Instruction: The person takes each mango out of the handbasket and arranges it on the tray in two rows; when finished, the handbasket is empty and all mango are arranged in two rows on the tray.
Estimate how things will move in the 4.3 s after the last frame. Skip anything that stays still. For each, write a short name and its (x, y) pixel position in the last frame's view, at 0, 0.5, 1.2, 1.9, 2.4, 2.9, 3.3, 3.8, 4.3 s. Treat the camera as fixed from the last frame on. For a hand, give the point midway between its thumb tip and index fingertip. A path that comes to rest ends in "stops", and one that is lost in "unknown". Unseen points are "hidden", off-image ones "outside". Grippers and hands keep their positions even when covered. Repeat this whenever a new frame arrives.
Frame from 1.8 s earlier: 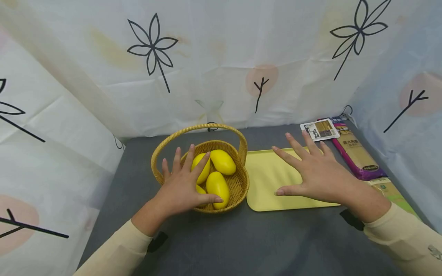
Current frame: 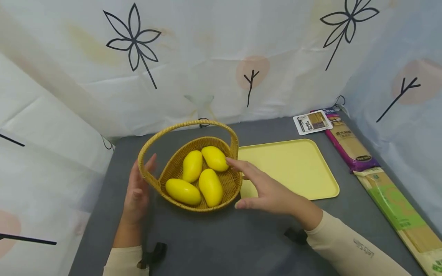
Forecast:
yellow mango: (211, 188) (211, 188) (208, 181) (208, 175) (219, 171) (255, 150) (262, 149) (262, 154) (261, 156)
left hand: (139, 169) (163, 176) (167, 176) stops
right hand: (228, 180) (202, 182) (204, 182) (205, 177) (219, 172) (256, 151) (262, 147) (263, 152) (263, 152)

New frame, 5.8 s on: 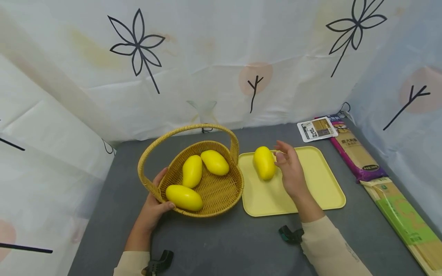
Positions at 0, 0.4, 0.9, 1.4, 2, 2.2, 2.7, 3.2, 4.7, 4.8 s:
yellow mango: (184, 198) (184, 198) (184, 198) (184, 198) (184, 198) (184, 198) (192, 200) (188, 194) (238, 173) (244, 171)
right hand: (277, 147) (277, 146) (245, 165) (208, 182) (178, 187) (178, 190) (185, 198) (185, 192) (239, 173) (245, 171)

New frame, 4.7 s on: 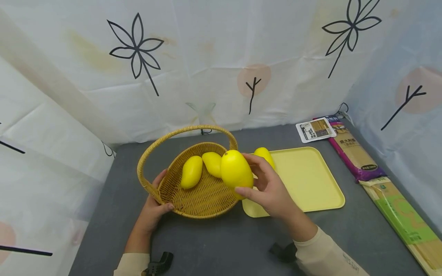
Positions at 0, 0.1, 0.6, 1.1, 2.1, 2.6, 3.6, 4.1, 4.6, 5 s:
yellow mango: (237, 173) (243, 172) (269, 154) (284, 148) (288, 159) stops
right hand: (237, 173) (243, 171) (272, 153) (287, 145) (290, 153) (291, 152) (303, 141) (299, 137) (284, 144) (256, 160)

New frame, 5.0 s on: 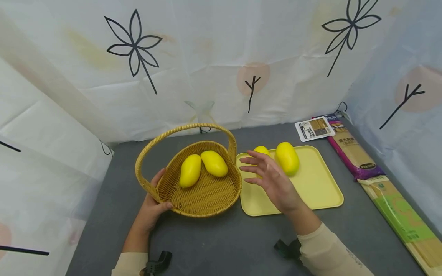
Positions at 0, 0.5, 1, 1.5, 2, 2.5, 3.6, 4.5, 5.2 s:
yellow mango: (214, 163) (214, 163) (214, 163) (214, 163) (212, 164) (204, 171) (203, 167) (215, 176) (237, 196)
right hand: (255, 159) (233, 174) (219, 174) (204, 167) (198, 167) (203, 174) (199, 165) (213, 174) (238, 193)

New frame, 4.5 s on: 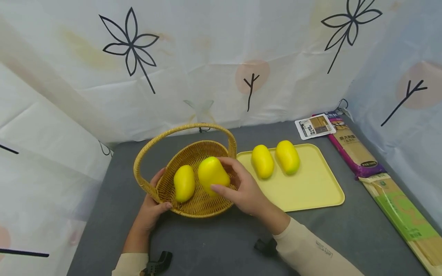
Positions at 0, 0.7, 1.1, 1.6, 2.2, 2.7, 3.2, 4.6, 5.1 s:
yellow mango: (214, 176) (237, 196) (253, 193) (269, 188) (276, 192) (277, 193) (276, 192) (272, 194) (271, 194)
right hand: (212, 174) (237, 193) (254, 190) (271, 183) (278, 184) (278, 184) (279, 184) (277, 186) (276, 187)

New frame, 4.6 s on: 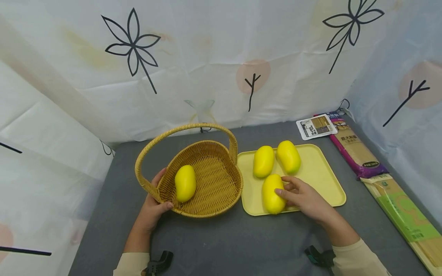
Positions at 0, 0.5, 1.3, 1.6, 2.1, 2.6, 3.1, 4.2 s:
right hand: (278, 186) (277, 187) (285, 178) (290, 170) (281, 170) (235, 181) (196, 183) (177, 193)

